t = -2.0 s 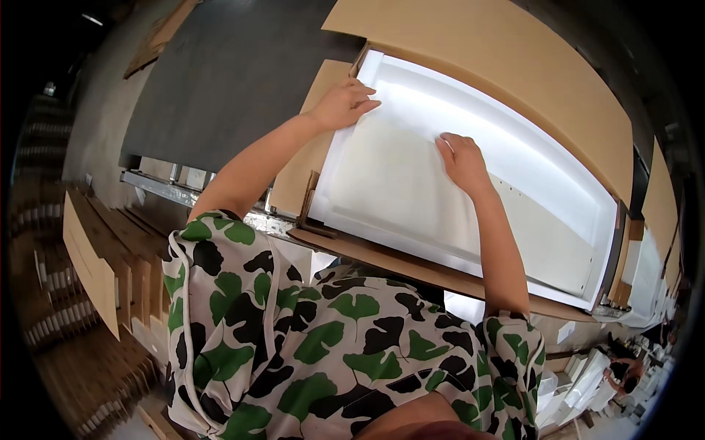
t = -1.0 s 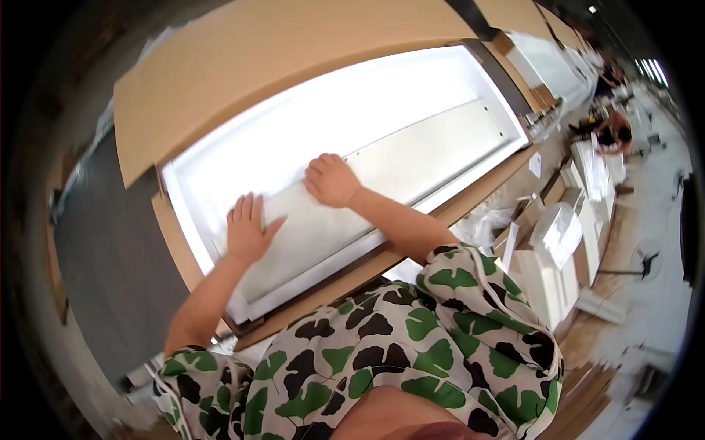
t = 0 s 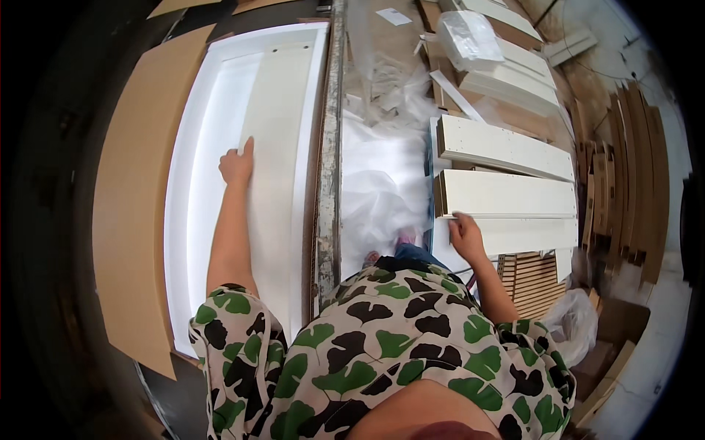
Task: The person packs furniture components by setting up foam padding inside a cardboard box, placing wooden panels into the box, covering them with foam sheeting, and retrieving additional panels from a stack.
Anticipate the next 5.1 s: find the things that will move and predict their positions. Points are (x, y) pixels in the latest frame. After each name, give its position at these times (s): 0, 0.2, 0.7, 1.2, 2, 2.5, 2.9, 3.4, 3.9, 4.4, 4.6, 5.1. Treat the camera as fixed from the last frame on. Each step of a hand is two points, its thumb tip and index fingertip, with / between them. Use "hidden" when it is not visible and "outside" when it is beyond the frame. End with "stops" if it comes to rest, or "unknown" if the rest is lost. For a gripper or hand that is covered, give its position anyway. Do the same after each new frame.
foam-lined cardboard box: (237, 176) (236, 175) (233, 175) (208, 159) (203, 129) (215, 26) (215, 26) (215, 26) (215, 26) hidden hidden hidden
wide white panel with large holes: (275, 181) (280, 174) (274, 162) (255, 163) (241, 147) hidden hidden hidden hidden hidden hidden hidden
left hand: (254, 139)/(242, 152) (256, 137)/(238, 148) (250, 143)/(240, 155) (235, 120)/(230, 136) (216, 110)/(221, 128) outside outside outside outside outside outside outside
right hand: (452, 222)/(455, 214) (452, 251)/(455, 244) (428, 166)/(427, 163) (328, 47)/(334, 58) (417, 76)/(420, 84) (462, 73)/(463, 79) (442, 24)/(442, 28) (451, 50)/(450, 52) (449, 51)/(449, 56) (446, 60)/(446, 65) (443, 64)/(443, 69) (449, 65)/(448, 69)

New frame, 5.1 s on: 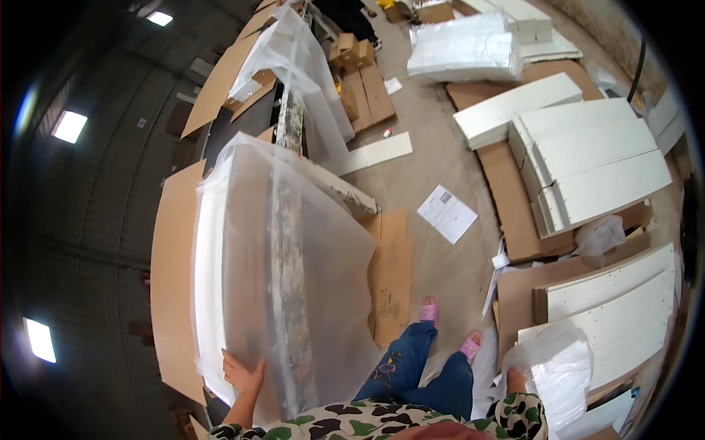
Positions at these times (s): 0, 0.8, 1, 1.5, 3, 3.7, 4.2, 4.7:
short white foam block: hidden (529, 342) (514, 320) (517, 252) (470, 137) (450, 133) (446, 124) (447, 126)
long white drilled panels: (515, 103) (515, 103) (515, 103) (515, 103) (530, 110) (515, 112) stops
left hand: (260, 361)/(220, 348) (407, 231)/(410, 222) (457, 226)/(460, 217) (402, 190)/(394, 187) (504, 111)/(496, 115) (479, 107)/(471, 106) (475, 113)/(469, 115) (481, 103)/(469, 108)
right hand: (509, 371)/(509, 373) (551, 361)/(556, 346) (546, 329)/(545, 319) (534, 213)/(531, 215) (492, 130)/(492, 137) (472, 127)/(485, 139) (472, 124)/(485, 141) (470, 121)/(481, 137)

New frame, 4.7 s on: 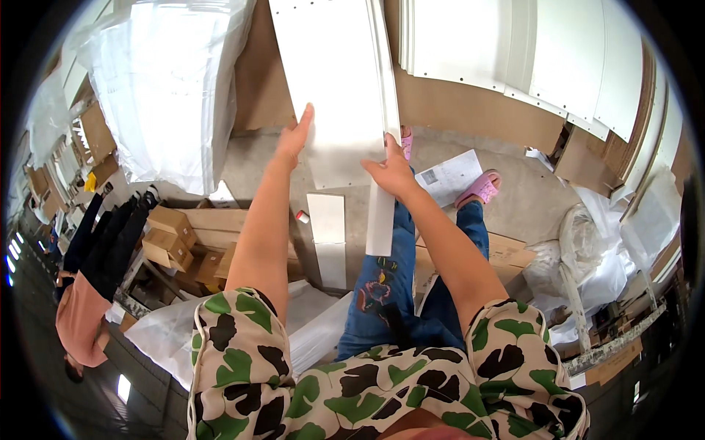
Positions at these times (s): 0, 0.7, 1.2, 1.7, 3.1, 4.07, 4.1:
short white foam block: (381, 218) (484, 330) (521, 352) (562, 422) (566, 401) (556, 392) (556, 391)
long white drilled panels: (331, 38) (339, 53) (493, 186) hidden (603, 387) (585, 371) (585, 370)
left hand: (309, 107)/(305, 122) (285, 31)/(318, 43) (352, 74)/(353, 57) unknown
right hand: (368, 159)/(393, 134) (437, 279)/(443, 263) (507, 323)/(509, 291) (583, 392)/(596, 371) (559, 402)/(559, 395) (555, 388)/(552, 385) (554, 387)/(552, 384)

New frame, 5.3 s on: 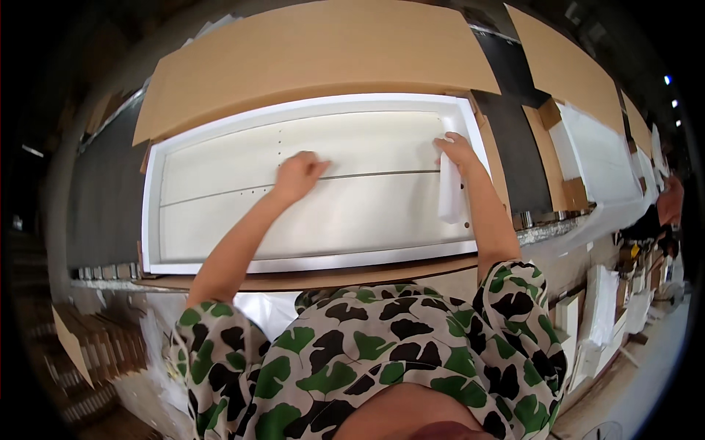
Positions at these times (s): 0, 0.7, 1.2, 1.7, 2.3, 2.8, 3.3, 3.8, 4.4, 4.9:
short white foam block: (449, 185) (455, 144) (458, 136) (473, 127) stops
translucent foam sheet: hidden hidden hidden hidden (268, 313) (268, 313) (268, 313) (270, 313) (271, 392) (265, 419)
left hand: (327, 164)/(315, 169) (379, 179)/(379, 156) (383, 178)/(383, 155) (388, 180)/(383, 160) (278, 380)/(286, 378) (361, 362)/(359, 364) (296, 311)/(289, 313) (322, 304)/(324, 303) (357, 383)/(376, 383) unknown
right hand: (434, 136)/(445, 135) (449, 180)/(461, 157) (455, 150)/(456, 142) (424, 190)/(431, 173) (405, 295)/(394, 290) (399, 328)/(394, 325) (418, 318)/(418, 315) (398, 325)/(402, 321) (391, 337)/(385, 310) (355, 351)/(350, 308)

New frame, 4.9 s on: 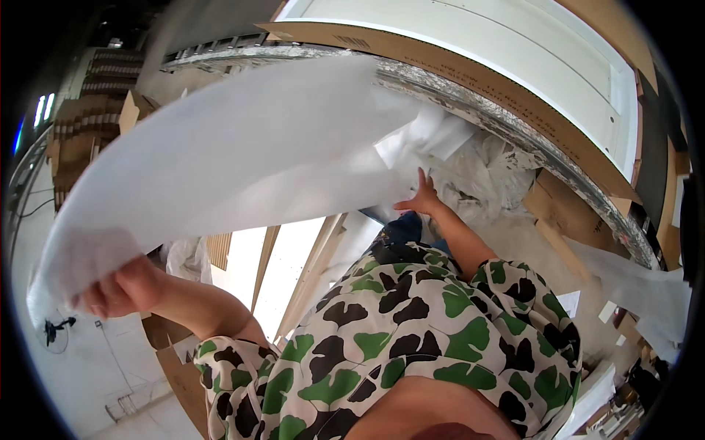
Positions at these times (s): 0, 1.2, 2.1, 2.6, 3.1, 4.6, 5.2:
translucent foam sheet: (259, 148) (403, 177) (634, 327) (610, 59) (551, 26) (564, 22) (573, 55)
right hand: (394, 207)/(419, 165) (416, 209)/(393, 202) (664, 307)/(665, 296) unknown

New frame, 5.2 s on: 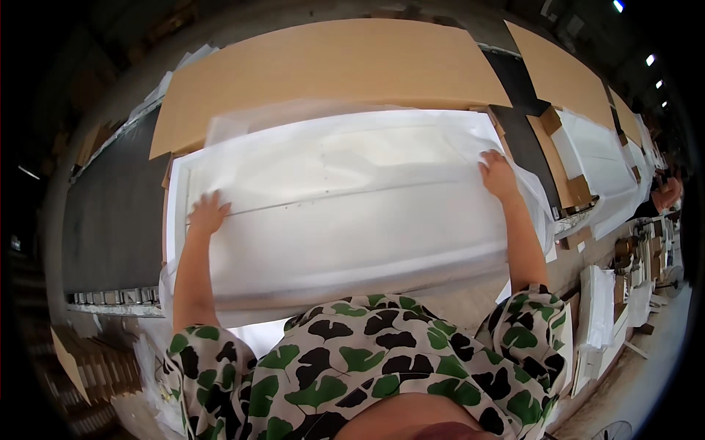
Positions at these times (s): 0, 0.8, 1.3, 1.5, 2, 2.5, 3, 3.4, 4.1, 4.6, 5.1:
translucent foam sheet: (352, 209) (333, 218) (329, 205) (332, 204) (333, 204) (370, 210) (365, 210) (366, 210) (355, 212) stops
left hand: (224, 200)/(213, 193) (270, 211)/(275, 201) (219, 198)/(199, 204) (226, 193)/(199, 201) (235, 188)/(202, 197) (231, 183)/(205, 191) (231, 221)/(208, 222) (232, 211)/(207, 219) (215, 299)/(211, 292) (253, 381)/(250, 382) (258, 392)/(262, 394)
right hand: (482, 161)/(484, 152) (489, 159)/(490, 151) (491, 168)/(499, 167) (491, 165)/(495, 168) (496, 175)/(503, 176) (504, 174)/(504, 172) (508, 199)/(512, 194) (505, 193)/(504, 192) (488, 198)/(483, 184) (243, 271)/(237, 255) (151, 298)/(150, 289)

